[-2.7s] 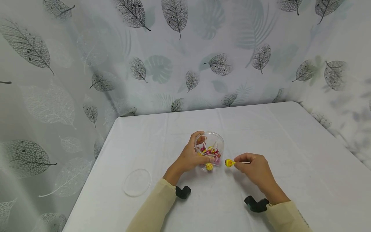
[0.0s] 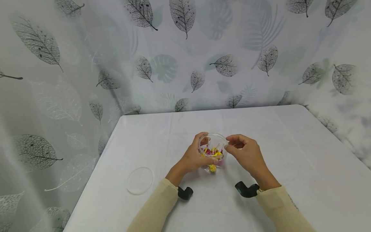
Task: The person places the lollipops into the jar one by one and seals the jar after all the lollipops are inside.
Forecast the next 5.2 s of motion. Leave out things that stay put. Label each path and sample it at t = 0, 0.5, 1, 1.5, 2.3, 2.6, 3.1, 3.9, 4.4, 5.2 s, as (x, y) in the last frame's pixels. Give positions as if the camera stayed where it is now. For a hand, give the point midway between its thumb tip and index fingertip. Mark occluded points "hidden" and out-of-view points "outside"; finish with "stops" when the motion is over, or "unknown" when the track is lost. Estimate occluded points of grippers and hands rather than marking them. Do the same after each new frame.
clear round plastic jar lid: (140, 180) (140, 180) (141, 180) (142, 179) (170, 156) (184, 145) (213, 144) stops
left hand: (214, 146) (195, 151) (159, 166) (152, 174) (181, 152) (194, 144) (213, 142) (224, 144) (224, 144) (212, 145)
right hand: (228, 143) (227, 144) (227, 144) (227, 144) (227, 144) (228, 144) (228, 144) (230, 145) (230, 146) (218, 143)

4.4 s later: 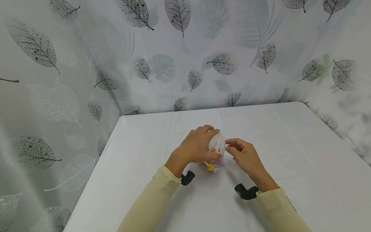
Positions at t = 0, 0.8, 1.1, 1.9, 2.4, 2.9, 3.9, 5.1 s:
left hand: (221, 143) (209, 144) stops
right hand: (227, 145) (214, 142) (209, 145) (209, 148) (210, 148) (211, 149) stops

